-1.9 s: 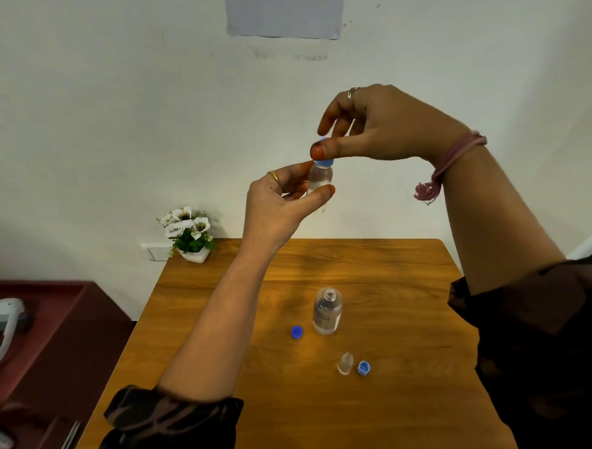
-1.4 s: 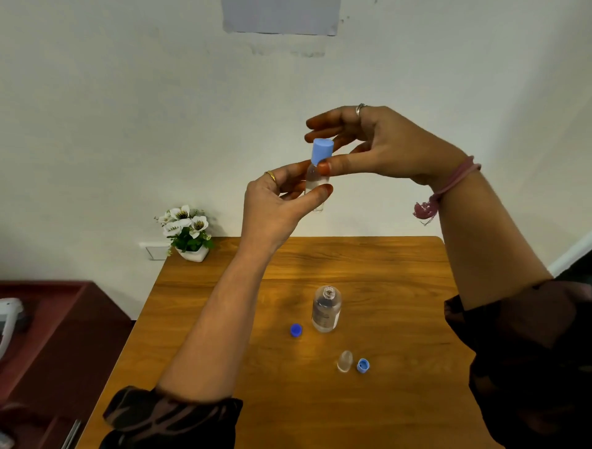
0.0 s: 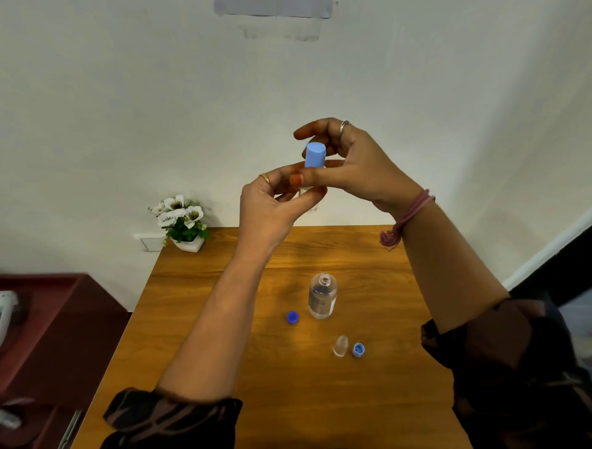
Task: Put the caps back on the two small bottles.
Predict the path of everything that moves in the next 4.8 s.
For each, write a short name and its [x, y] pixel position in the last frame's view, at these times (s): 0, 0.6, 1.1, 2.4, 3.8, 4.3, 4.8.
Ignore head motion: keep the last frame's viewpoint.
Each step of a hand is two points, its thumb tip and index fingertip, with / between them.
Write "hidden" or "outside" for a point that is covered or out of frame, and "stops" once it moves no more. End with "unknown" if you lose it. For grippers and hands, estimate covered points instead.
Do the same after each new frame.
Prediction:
small clear bottle: [310, 189] [301, 189] [302, 233] [307, 351] stops
light blue cap: [315, 156] [305, 162] [305, 214] [308, 340] stops
small clear bottle: [340, 346] [340, 346] [340, 346] [340, 346] [340, 346] [347, 342] [355, 302]
light blue cap: [358, 350] [358, 350] [358, 350] [358, 350] [363, 342] [366, 331] [370, 281]
left hand: [318, 187]/[305, 168] [307, 192]/[292, 169] [315, 236]/[298, 216] [315, 358]/[300, 340] [347, 349]/[330, 330] [354, 347]/[340, 329] [365, 308]/[350, 292]
right hand: [295, 176]/[296, 136] [302, 177]/[296, 146] [314, 224]/[313, 179] [349, 345]/[347, 322] [359, 354]/[358, 339] [364, 346]/[360, 329] [365, 291]/[369, 271]

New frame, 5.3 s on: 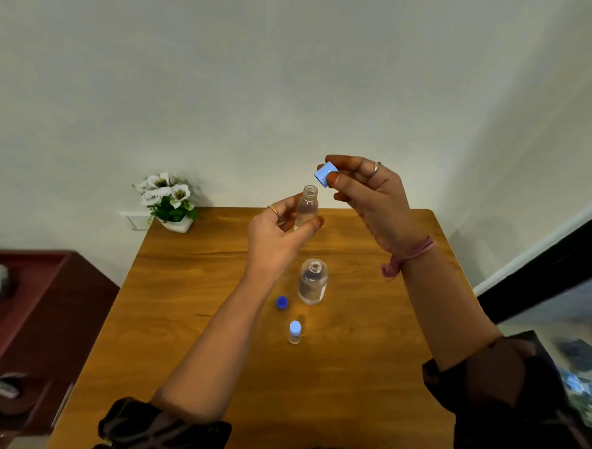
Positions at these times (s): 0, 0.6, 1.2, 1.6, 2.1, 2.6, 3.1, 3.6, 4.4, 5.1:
small clear bottle: [306, 209] [278, 150] [255, 113] [250, 113] [255, 116] [257, 117] [261, 117] [258, 116] [263, 117] [264, 125]
light blue cap: [326, 174] [279, 106] [248, 68] [241, 64] [244, 68] [252, 73] [258, 74] [254, 75] [262, 77] [263, 89]
left hand: [319, 219]/[306, 195] [293, 158]/[278, 135] [272, 124]/[260, 96] [269, 120]/[255, 93] [273, 122]/[261, 97] [277, 124]/[263, 99] [280, 119]/[267, 97] [276, 120]/[262, 97] [283, 122]/[268, 100] [282, 131]/[270, 106]
right hand: [332, 177]/[327, 157] [289, 107]/[276, 79] [255, 71]/[247, 41] [252, 69]/[237, 15] [251, 82]/[239, 25] [246, 89]/[252, 52] [251, 89]/[263, 56] [254, 97]/[255, 53] [261, 90]/[262, 55] [254, 102]/[261, 73]

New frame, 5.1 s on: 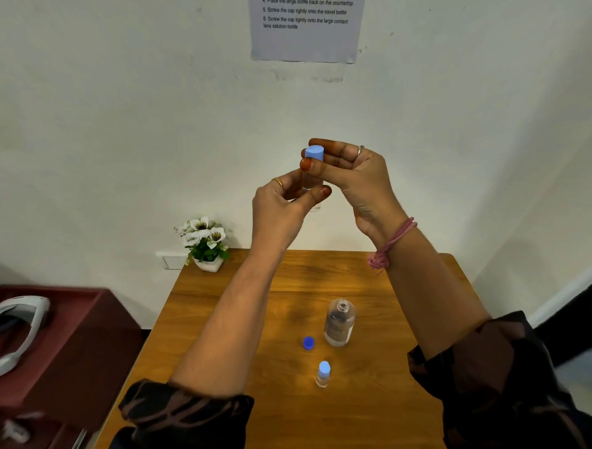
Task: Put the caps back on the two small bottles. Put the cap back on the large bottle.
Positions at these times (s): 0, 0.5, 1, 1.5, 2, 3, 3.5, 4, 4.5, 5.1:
small clear bottle: [312, 181] [308, 184] [341, 285] [347, 364] [344, 378] stops
light blue cap: [314, 156] [311, 158] [343, 263] [351, 353] [348, 367] stops
large clear bottle: [339, 323] [339, 323] [339, 323] [339, 323] [339, 323] [339, 319] [340, 307] [343, 264] [339, 246] [335, 247]
dark blue cap: [308, 343] [308, 343] [308, 343] [308, 343] [308, 340] [309, 336] [317, 286] [329, 230] [337, 201] [341, 194]
left hand: [326, 186]/[316, 167] [324, 185]/[312, 169] [317, 283]/[306, 247] [303, 341]/[297, 321] [308, 348]/[299, 322] [313, 345]/[308, 329] [318, 301]/[317, 275] [333, 243]/[330, 223] [338, 208]/[344, 185] [352, 200]/[352, 183]
right hand: [307, 165]/[311, 144] [302, 166]/[312, 147] [336, 273]/[342, 253] [347, 359]/[348, 343] [344, 378]/[345, 357] [333, 335]/[346, 303] [331, 319]/[341, 294] [331, 272]/[340, 243] [325, 251]/[340, 215] [320, 248]/[334, 214]

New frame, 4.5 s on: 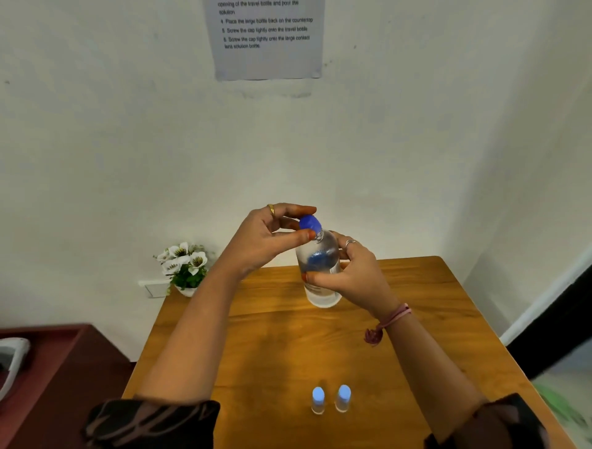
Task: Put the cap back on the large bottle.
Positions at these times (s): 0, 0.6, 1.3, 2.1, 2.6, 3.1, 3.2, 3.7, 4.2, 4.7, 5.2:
large clear bottle: [319, 268] [314, 270] [323, 272] [323, 274] [324, 272] [326, 276] [326, 278] [328, 294] [331, 322] [326, 346] [327, 357]
dark blue cap: [310, 224] [312, 219] [319, 219] [320, 226] [322, 226] [323, 233] [322, 237] [325, 260] [330, 296] [327, 326] [328, 338]
left hand: [312, 230]/[316, 206] [324, 223]/[324, 204] [330, 219]/[320, 205] [332, 228]/[327, 211] [323, 231]/[324, 213] [325, 238]/[326, 218] [322, 241]/[324, 223] [325, 270]/[329, 244] [335, 305]/[332, 285] [332, 343]/[324, 315] [332, 355]/[323, 325]
right hand: [305, 275]/[318, 234] [298, 274]/[310, 235] [306, 276]/[317, 240] [309, 278]/[318, 243] [312, 276]/[321, 243] [313, 280]/[322, 248] [314, 282]/[321, 251] [316, 300]/[324, 269] [319, 332]/[329, 300] [318, 360]/[327, 329] [321, 373]/[329, 340]

